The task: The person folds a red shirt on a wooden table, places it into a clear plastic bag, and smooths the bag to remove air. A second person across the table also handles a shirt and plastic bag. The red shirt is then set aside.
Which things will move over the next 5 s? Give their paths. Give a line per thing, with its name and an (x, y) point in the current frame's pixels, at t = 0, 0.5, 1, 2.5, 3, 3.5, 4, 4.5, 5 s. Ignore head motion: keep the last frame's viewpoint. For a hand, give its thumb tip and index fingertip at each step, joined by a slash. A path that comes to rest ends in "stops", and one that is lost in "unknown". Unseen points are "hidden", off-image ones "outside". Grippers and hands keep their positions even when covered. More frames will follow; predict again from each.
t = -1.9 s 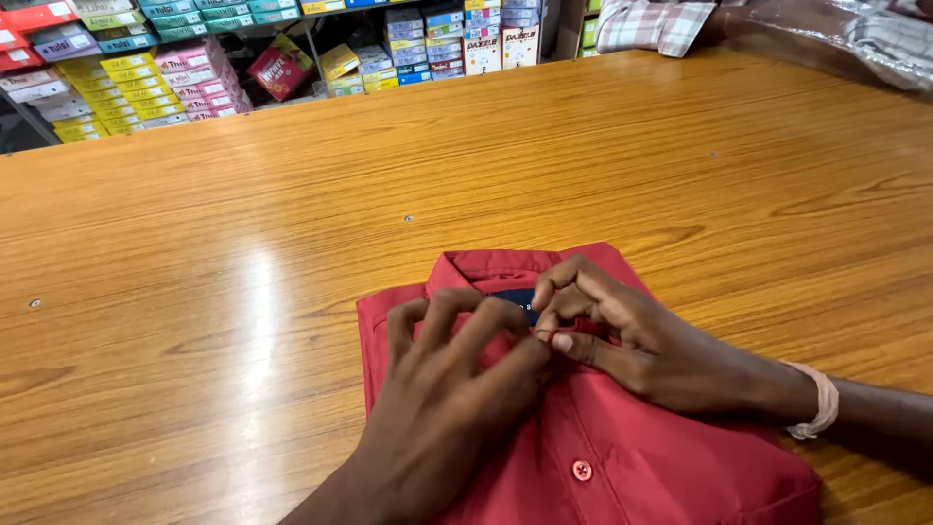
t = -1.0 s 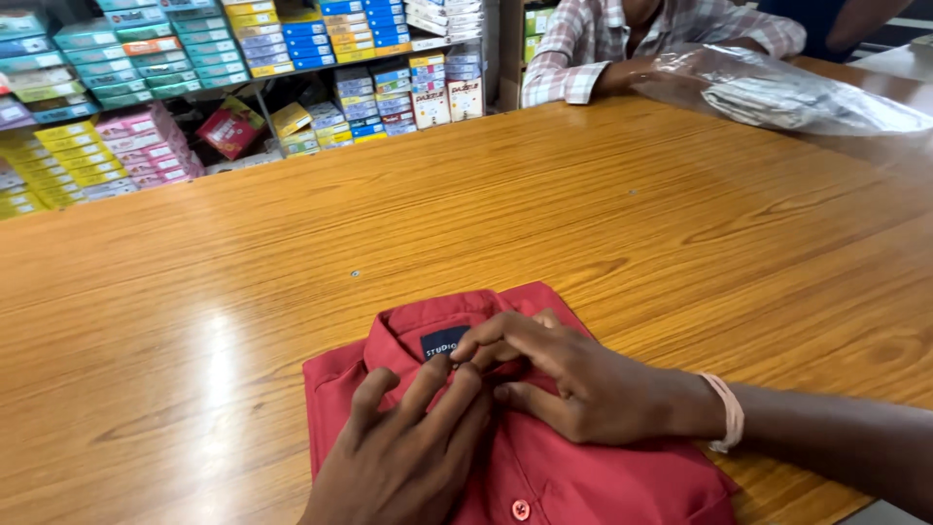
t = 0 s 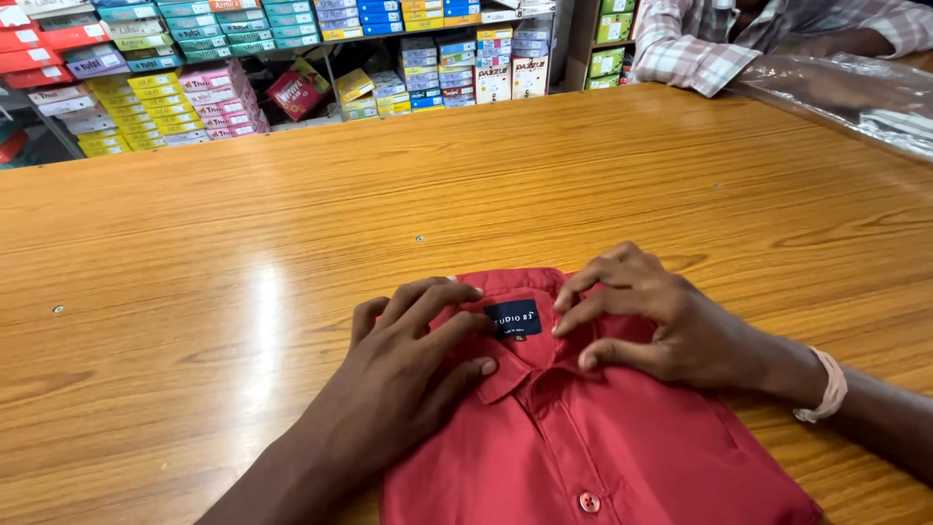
red collared shirt: (583, 449) (586, 450) (583, 449) (574, 440) (559, 440) (554, 434) (550, 426) (559, 404) (552, 392)
left hand: (487, 371)/(490, 336) (542, 427)/(573, 357) (542, 427)/(562, 378) (423, 314)/(412, 308) (398, 347)/(394, 323) (393, 304)/(381, 305) (402, 299)/(385, 292) (393, 286)/(376, 284) (397, 306)/(376, 283)
right hand: (582, 368)/(565, 336) (583, 363)/(579, 345) (582, 318)/(568, 295) (592, 294)/(579, 265) (603, 288)/(609, 267) (611, 277)/(611, 263) (593, 274)/(601, 251) (602, 260)/(619, 242) (612, 274)/(620, 218)

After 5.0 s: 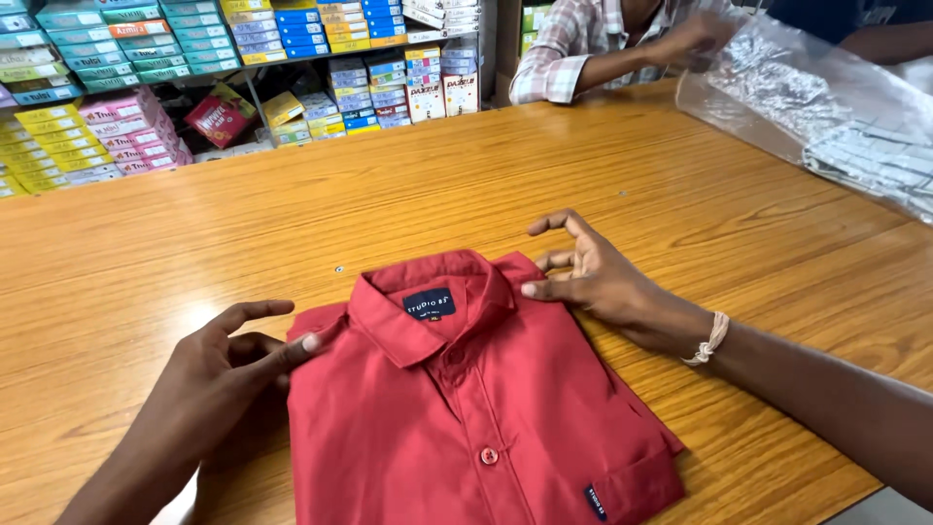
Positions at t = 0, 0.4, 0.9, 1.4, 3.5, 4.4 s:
left hand: (312, 347)/(293, 323) (320, 365)/(280, 307) (428, 435)/(392, 323) (452, 443)/(417, 320) (467, 468)/(464, 388) (252, 308)/(269, 321)
right hand: (525, 293)/(531, 237) (526, 291)/(531, 234) (482, 399)/(450, 310) (498, 328)/(493, 246) unknown

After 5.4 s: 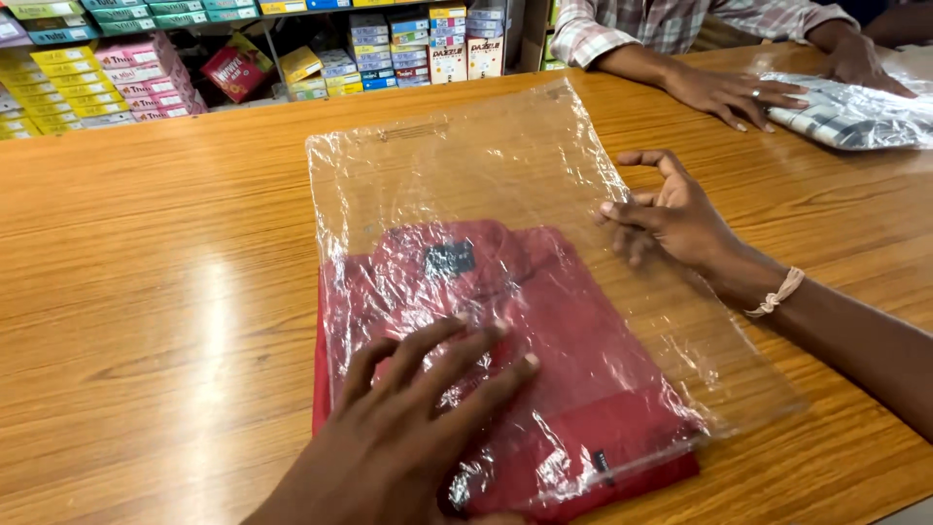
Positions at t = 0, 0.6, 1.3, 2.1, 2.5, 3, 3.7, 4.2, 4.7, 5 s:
clear plastic bag: (510, 299) (526, 238) (460, 267) (421, 280) (424, 280) (479, 218) (308, 96) (352, 149) (405, 160) (237, 245)
left hand: outside/(518, 360) (330, 264)/(341, 207) (398, 378)/(416, 313) (459, 428)/(452, 335) (433, 407)/(448, 358) (392, 347)/(406, 274) (40, 165)/(66, 168) (148, 189)/(96, 159) (292, 257)/(283, 218) (233, 263)/(214, 256)
right hand: (609, 207)/(624, 167) (678, 172)/(656, 182) (642, 182)/(574, 169) (586, 225)/(562, 176) (582, 233)/(559, 176) (631, 177)/(616, 115) (588, 209)/(692, 66) (616, 180)/(615, 137) (625, 176)/(648, 131) (582, 269)/(635, 184)

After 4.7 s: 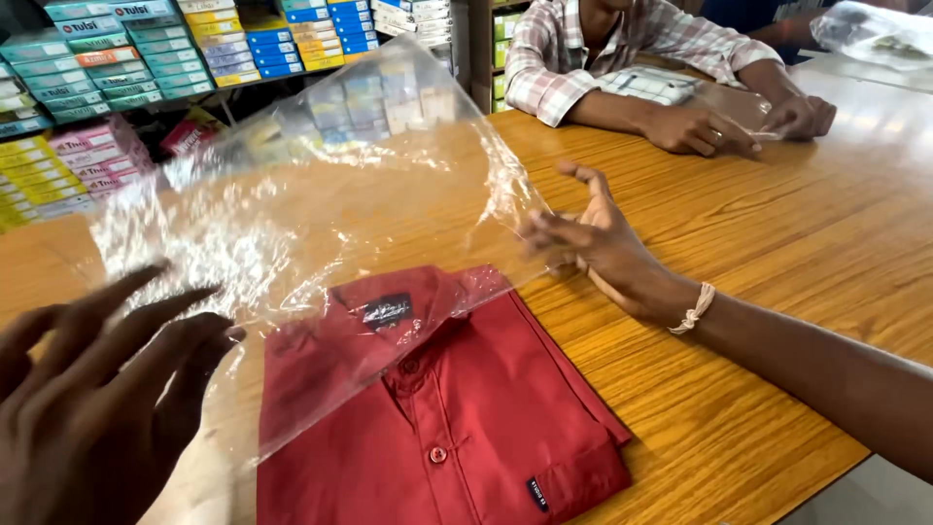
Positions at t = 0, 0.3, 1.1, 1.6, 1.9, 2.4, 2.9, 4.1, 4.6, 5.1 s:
red collared shirt: (434, 420) (434, 420) (535, 432) (569, 452) (587, 462) (554, 496) (494, 438) (450, 407) (423, 369) (416, 366)
clear plastic bag: (328, 233) (179, 332) (143, 407) (185, 416) (216, 405) (223, 397) (119, 390) (180, 340) (258, 278) (291, 272)
left hand: (224, 339)/(211, 305) (176, 350)/(157, 345) (202, 414)/(224, 358) (284, 424)/(286, 356) (297, 436)/(306, 371) (326, 428)/(333, 400) (285, 401)/(290, 368) (327, 433)/(363, 368) (325, 427)/(352, 358) (331, 441)/(371, 365)
right hand: (539, 217)/(562, 171) (500, 311)/(524, 233) (519, 376)/(553, 369) (520, 430)/(443, 317) (542, 433)/(492, 335) (510, 485)/(491, 448) (466, 372)/(442, 313) (468, 358)/(445, 323) (484, 298)/(477, 250) (478, 316)/(457, 246)

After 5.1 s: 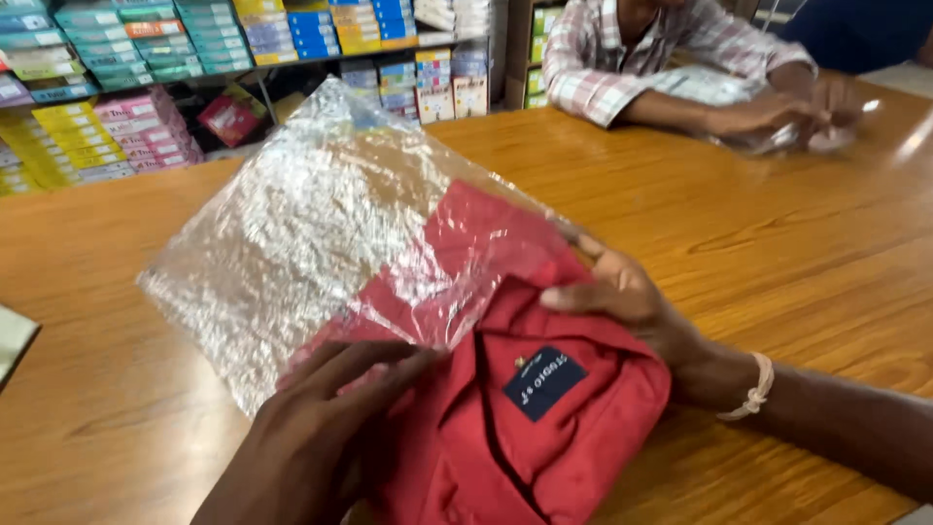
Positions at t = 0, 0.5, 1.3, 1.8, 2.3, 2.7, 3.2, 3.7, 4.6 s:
red collared shirt: (474, 357) (448, 371) (433, 338) (410, 352) (391, 354) (396, 350) (404, 277) (390, 240) (414, 362)
clear plastic bag: (357, 248) (383, 294) (405, 271) (390, 296) (362, 301) (390, 305) (411, 297) (420, 300) (451, 425)
right hand: (551, 312)/(521, 237) (531, 299)/(514, 229) (514, 329)/(535, 236) (480, 386)/(457, 343) (462, 380)/(429, 300) (459, 462)/(416, 399) (439, 346)/(415, 300) (416, 295)/(388, 270) (592, 182)/(567, 214)

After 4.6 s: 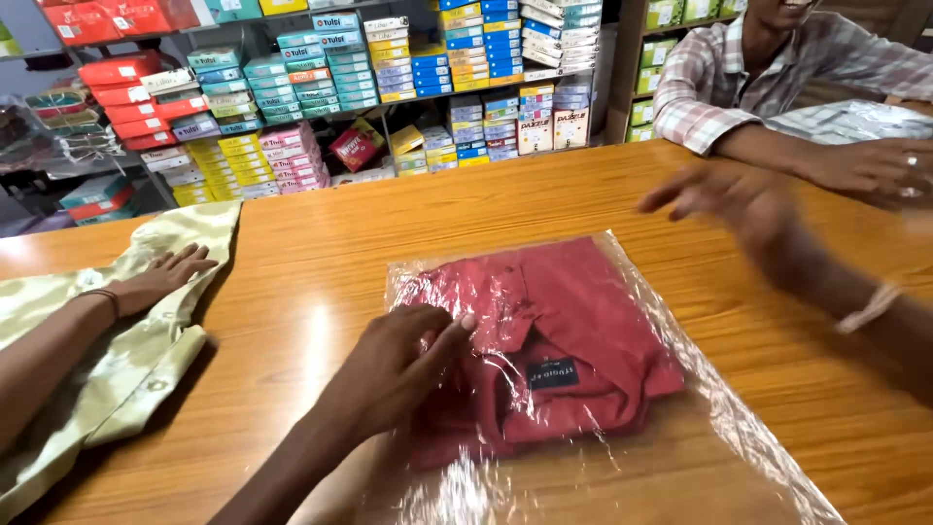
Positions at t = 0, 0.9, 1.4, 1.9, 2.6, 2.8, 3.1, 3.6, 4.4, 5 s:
red collared shirt: (532, 343) (561, 329) (607, 386) (579, 402) (582, 406) (577, 399) (580, 399) (581, 404) (597, 421) (601, 431)
clear plastic bag: (561, 401) (514, 357) (579, 352) (572, 382) (571, 366) (570, 361) (572, 364) (565, 367) (586, 377) (583, 376)
left hand: (470, 334)/(463, 337) (569, 446)/(600, 382) (550, 401)/(539, 330) (508, 395)/(496, 316) (457, 347)/(447, 291) (442, 328)/(411, 282) (428, 307)/(409, 286) (404, 313)/(379, 268) (454, 321)/(445, 324) (429, 312)/(424, 297)
right hand: (716, 194)/(685, 224) (597, 319)/(586, 264) (613, 316)/(592, 272) (633, 316)/(619, 270) (613, 337)/(600, 276) (612, 335)/(600, 276) (631, 281)/(623, 274) (662, 274)/(657, 233) (665, 257)/(664, 238) (660, 267)/(665, 272)

